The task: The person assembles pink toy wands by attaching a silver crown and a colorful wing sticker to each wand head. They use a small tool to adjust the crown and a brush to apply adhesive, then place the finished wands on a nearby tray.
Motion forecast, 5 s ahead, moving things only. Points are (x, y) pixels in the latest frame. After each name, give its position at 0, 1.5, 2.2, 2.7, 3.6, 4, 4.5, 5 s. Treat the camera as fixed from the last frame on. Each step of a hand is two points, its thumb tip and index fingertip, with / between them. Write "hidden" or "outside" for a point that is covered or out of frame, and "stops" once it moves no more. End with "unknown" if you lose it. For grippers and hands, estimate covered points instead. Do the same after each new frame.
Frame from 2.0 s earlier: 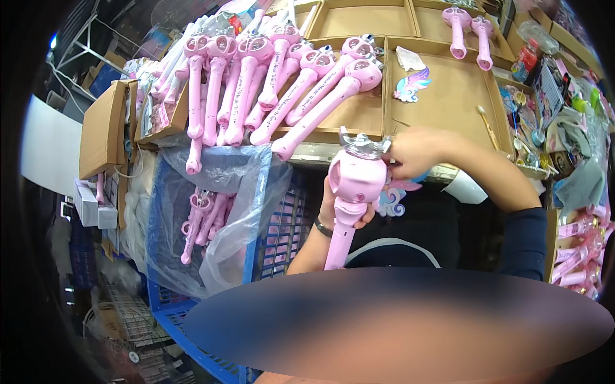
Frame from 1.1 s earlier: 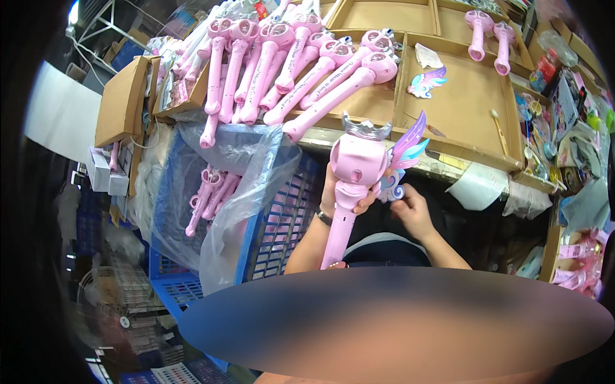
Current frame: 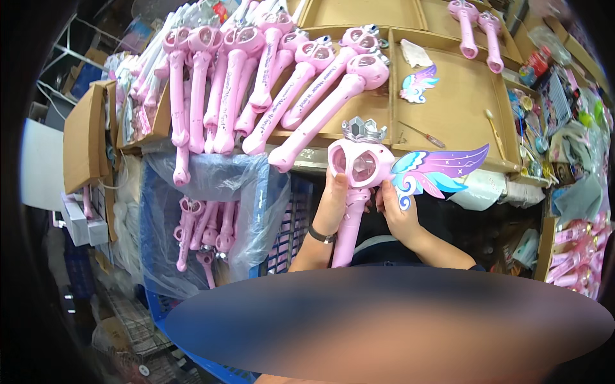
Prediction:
pink toy wand with silver crown: (355, 195) (344, 187) (356, 190) (358, 190) (355, 192) (355, 195) (360, 194) (342, 192)
purple and blue toy wing: (430, 173) (436, 165) (436, 166) (435, 166) (430, 165) (431, 170) (441, 175) (443, 139)
left hand: (336, 173)/(354, 159) (308, 160)/(355, 154) (350, 178)/(345, 155) (356, 182)/(343, 157) (349, 180)/(344, 158) (339, 181)/(344, 159) (361, 189)/(352, 161) (332, 185)/(349, 172)
right hand: (389, 181)/(379, 204) (392, 187)/(389, 204) (382, 180)/(378, 191) (385, 178)/(377, 188) (378, 180)/(376, 191) (388, 193)/(384, 202) (388, 190)/(382, 199) (412, 163)/(412, 178)

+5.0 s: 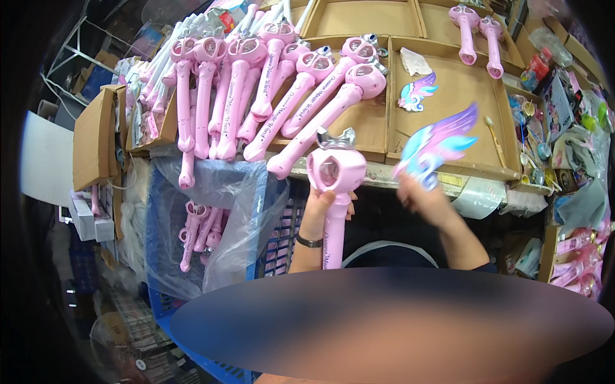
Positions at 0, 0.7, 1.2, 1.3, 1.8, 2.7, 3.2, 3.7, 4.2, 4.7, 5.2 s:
pink toy wand with silver crown: (336, 200) (332, 197) (333, 197) (336, 195) (338, 200) (351, 210) (345, 207) (345, 205) (344, 206) (322, 173) (333, 175)
purple and blue toy wing: (435, 147) (468, 113) stops
small thin screwdriver: (423, 156) (425, 176) (390, 191) (388, 190) (391, 191) (395, 200) (395, 194) (394, 195) (393, 200) (372, 205) (411, 160)
left hand: (325, 192)/(345, 180) (302, 171)/(346, 168) (303, 172)/(348, 172) (302, 173)/(347, 172) (306, 179)/(349, 178) (328, 194)/(339, 163) (320, 188)/(342, 166) (318, 185)/(353, 176) (354, 218)/(329, 180) (336, 188)/(336, 168) (347, 192)/(349, 169)
right hand: (405, 171)/(406, 186) (425, 181)/(423, 171) (403, 199)/(401, 188) (400, 198)/(399, 188) (397, 191)/(394, 193) (400, 194)/(399, 208) (400, 193)/(399, 197) (397, 198)/(398, 193) (404, 202)/(404, 199) (364, 242)/(376, 200) (376, 173)/(382, 165)

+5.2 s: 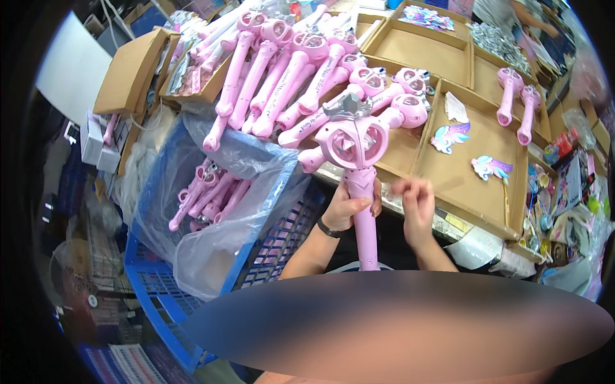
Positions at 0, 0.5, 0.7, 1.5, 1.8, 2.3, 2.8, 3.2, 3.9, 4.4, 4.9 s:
pink toy wand with silver crown: (360, 183) (351, 180) (349, 177) (378, 173) (375, 176) (371, 177) (362, 182) (367, 177) (353, 175) (354, 179) (355, 184)
small thin screwdriver: (432, 192) (422, 186) (395, 240) (404, 246) (403, 248) (402, 251) (400, 255) (399, 252) (397, 205) (405, 198) (403, 200)
left hand: (369, 202)/(376, 183) (360, 198)/(371, 183) (349, 181)/(362, 158) (377, 176)/(378, 159) (381, 183)/(385, 168) (384, 189)/(380, 165) (332, 161)/(374, 154) (379, 189)/(371, 163) (362, 184)/(360, 161) (365, 185)/(358, 162) (368, 193)/(348, 154)
right hand: (398, 194)/(405, 189) (389, 201)/(401, 194) (362, 256)/(382, 241) (372, 250)/(392, 244) (370, 255)/(391, 247) (370, 255)/(390, 248) (369, 260)/(388, 252) (371, 256)/(390, 250) (403, 214)/(404, 206) (403, 200)/(406, 189) (405, 207)/(409, 195)

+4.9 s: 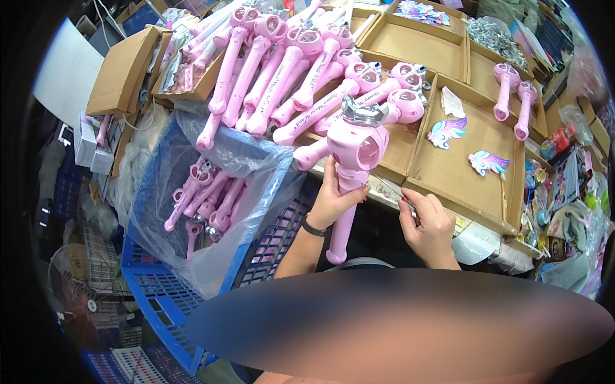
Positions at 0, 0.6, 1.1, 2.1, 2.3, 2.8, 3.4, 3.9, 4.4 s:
pink toy wand with silver crown: (352, 180) (355, 186) (354, 198) (354, 201) (351, 197) (337, 171) (353, 174) stops
small thin screwdriver: (402, 197) (406, 198) (405, 206) (402, 206) (398, 201) (389, 219) (396, 227) stops
left hand: (365, 190)/(344, 151) (369, 199)/(345, 157) (371, 208)/(343, 167) (371, 209)/(348, 171) (366, 204)/(348, 172) (322, 165)/(353, 156) (365, 186)/(364, 169) (362, 187)/(362, 167) (356, 181)/(367, 166)
right hand: (404, 204)/(408, 192) (406, 206)/(410, 196) (407, 214)/(411, 206) (402, 214)/(406, 209) (399, 209)/(406, 200) (356, 248)/(377, 233) (358, 250)/(379, 237) stops

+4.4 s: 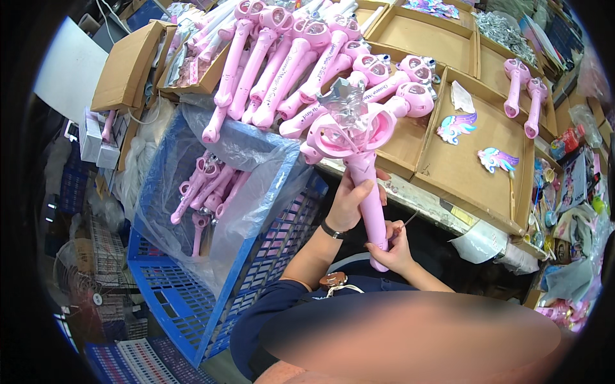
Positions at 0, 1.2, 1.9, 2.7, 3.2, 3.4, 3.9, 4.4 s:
pink toy wand with silver crown: (361, 172) (359, 180) (359, 177) (349, 175) (348, 185) (349, 186) (348, 185) (335, 176)
small thin screwdriver: (405, 224) (404, 236) (403, 234) (384, 190) (395, 195) (394, 195) (396, 196) (406, 199)
left hand: (364, 176)/(375, 161) (326, 168)/(365, 147) (370, 190)/(365, 160) (323, 165)/(356, 143) (371, 192)/(326, 135) (373, 194)/(328, 137) (371, 192)/(327, 140) (335, 167)/(327, 141)
right hand: (367, 249)/(386, 235) (368, 255)/(388, 242) (369, 253)/(388, 241) (390, 202)/(394, 196) (401, 197)/(397, 203) (399, 199)/(397, 201) (397, 205)/(402, 198) (398, 216)/(405, 210)

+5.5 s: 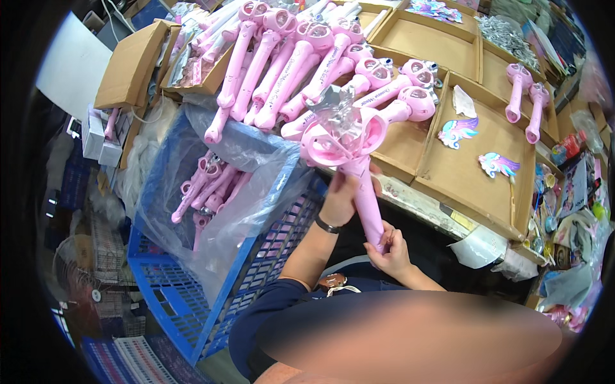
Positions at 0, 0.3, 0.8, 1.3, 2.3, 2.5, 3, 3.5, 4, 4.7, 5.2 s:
pink toy wand with silver crown: (357, 172) (330, 176) (322, 219) (346, 214) (352, 243) (344, 248) (375, 238) (374, 205) (396, 149) (327, 71) (436, 55)
purple and blue toy wing: (458, 132) (458, 132) (460, 126) (412, 200) (396, 245) (454, 234) (461, 218) (465, 189) (484, 152) (381, 78) (548, 68)
small thin screwdriver: (387, 244) (442, 173) (442, 179) (441, 186) hidden hidden hidden hidden hidden hidden hidden
left hand: (346, 172)/(365, 158) (302, 168)/(336, 146) (287, 191)/(348, 189) (321, 174)/(388, 187) (324, 199)/(384, 217) (313, 209)/(379, 222) (356, 221)/(392, 231) (344, 167)/(398, 201) (371, 109)/(416, 157) (289, 50)/(337, 57) (414, 2)/(454, 57)
right hand: (363, 247)/(384, 237) (437, 189)/(435, 187) (449, 138)/(454, 139) (391, 226)/(392, 226) (383, 248)/(384, 260) (404, 247)/(392, 252) (412, 223)/(399, 232) (422, 205)/(412, 219) (428, 146)/(420, 154) (336, 128)/(328, 152) (481, 44)/(472, 55)

